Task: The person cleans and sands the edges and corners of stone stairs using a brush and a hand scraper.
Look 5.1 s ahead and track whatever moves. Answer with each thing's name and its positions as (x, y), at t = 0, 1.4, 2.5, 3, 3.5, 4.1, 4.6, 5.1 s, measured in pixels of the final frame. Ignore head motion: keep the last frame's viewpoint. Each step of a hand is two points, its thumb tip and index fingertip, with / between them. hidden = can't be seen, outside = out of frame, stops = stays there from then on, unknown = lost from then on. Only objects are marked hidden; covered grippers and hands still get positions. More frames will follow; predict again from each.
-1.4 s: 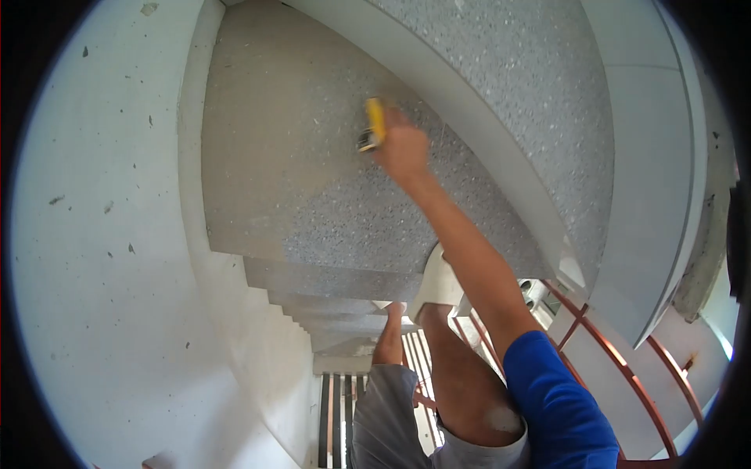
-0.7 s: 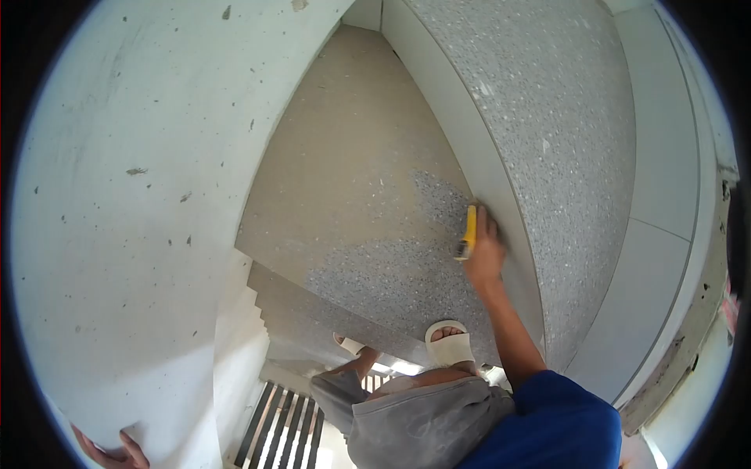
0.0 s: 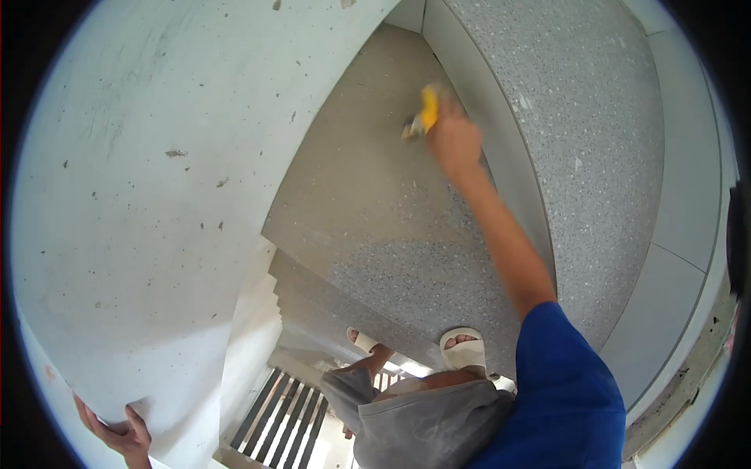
yellow-handled hand brush: (429, 109) (337, 118) (408, 55) (388, 53) (397, 43) (396, 62) (399, 115) (468, 151)
right hand: (436, 126)/(443, 104) (350, 116)/(346, 103) (411, 73)/(411, 50) (406, 49)/(404, 37) (395, 49)/(394, 39) (412, 73)/(414, 68) (422, 117)/(425, 101) (461, 157)/(473, 125)

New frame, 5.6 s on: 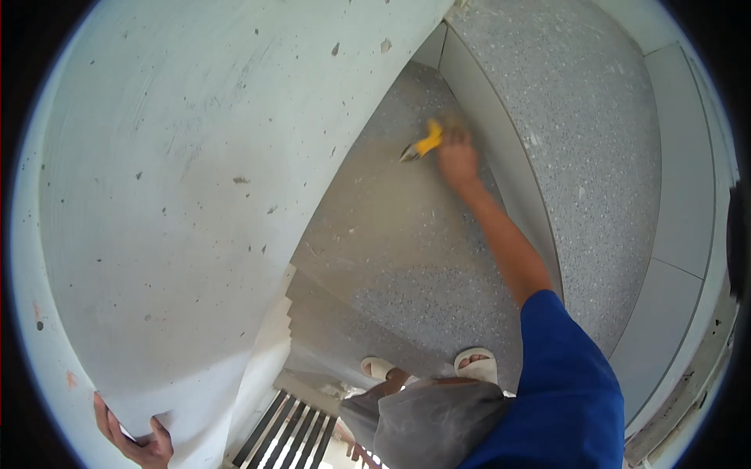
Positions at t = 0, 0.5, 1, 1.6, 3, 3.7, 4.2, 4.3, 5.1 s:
yellow-handled hand brush: (432, 138) (368, 183) (427, 173) (425, 211) (339, 304) (374, 307) (427, 189) (410, 189) (443, 107)
right hand: (450, 150)/(453, 129) (386, 183)/(386, 166) (428, 190)/(435, 173) (422, 229)/(430, 214) (340, 312)/(334, 285) (370, 313)/(374, 288) (401, 211)/(411, 181) (398, 210)/(409, 178) (420, 108)/(438, 93)

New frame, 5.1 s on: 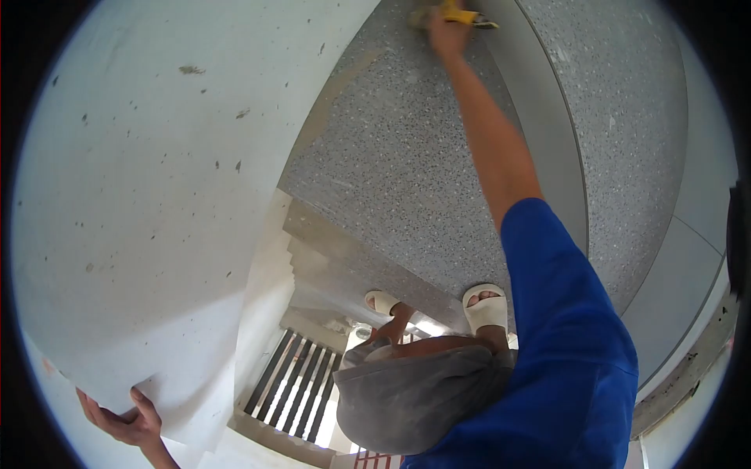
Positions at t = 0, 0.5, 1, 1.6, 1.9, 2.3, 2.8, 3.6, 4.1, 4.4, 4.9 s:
yellow-handled hand brush: (453, 15) (296, 203) outside outside (372, 71) (333, 122) (343, 97) (279, 229) (300, 172) (485, 105) (366, 198)
right hand: (425, 15)/(446, 2) (290, 200)/(290, 175) outside (415, 1)/outside (391, 51)/(384, 37) (355, 105)/(346, 90) (363, 93)/(361, 73) (299, 216)/(287, 201) (324, 172)/(320, 154) (468, 121)/(480, 94) (376, 212)/(371, 182)

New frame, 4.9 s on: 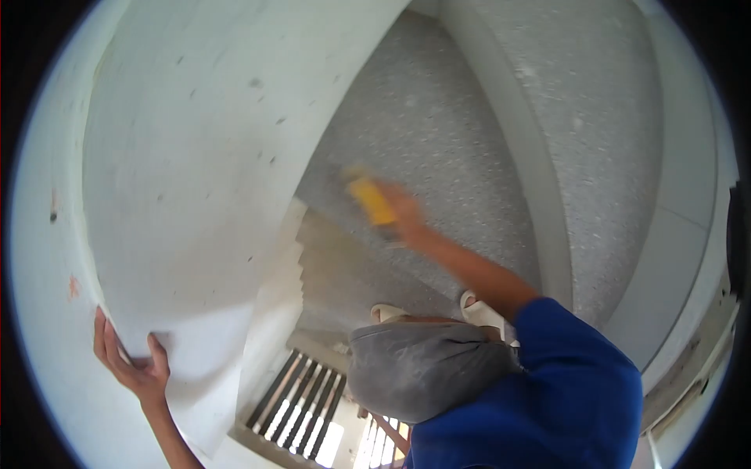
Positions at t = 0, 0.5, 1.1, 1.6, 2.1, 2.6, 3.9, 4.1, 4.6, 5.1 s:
yellow-handled hand brush: (371, 199) (332, 215) (308, 214) (422, 176) (501, 217) (461, 266) (448, 322) (433, 313) (465, 311) (429, 283)
left hand: (141, 332)/(105, 320) (143, 334)/(106, 322) (142, 336)/(105, 320) (144, 349)/(110, 336) (144, 349)/(112, 340) (146, 330)/(111, 322) (152, 334)/(89, 314) (145, 328)/(84, 309) (148, 325)/(91, 311) (174, 342)/(110, 322)
right hand: (379, 212)/(375, 186) (330, 222)/(336, 200) (303, 215)/(304, 196) (411, 177)/(414, 172) (485, 227)/(494, 219) (451, 269)/(463, 257) (441, 322)/(452, 322) (432, 313)/(439, 309) (469, 318)/(480, 314) (435, 286)/(447, 286)

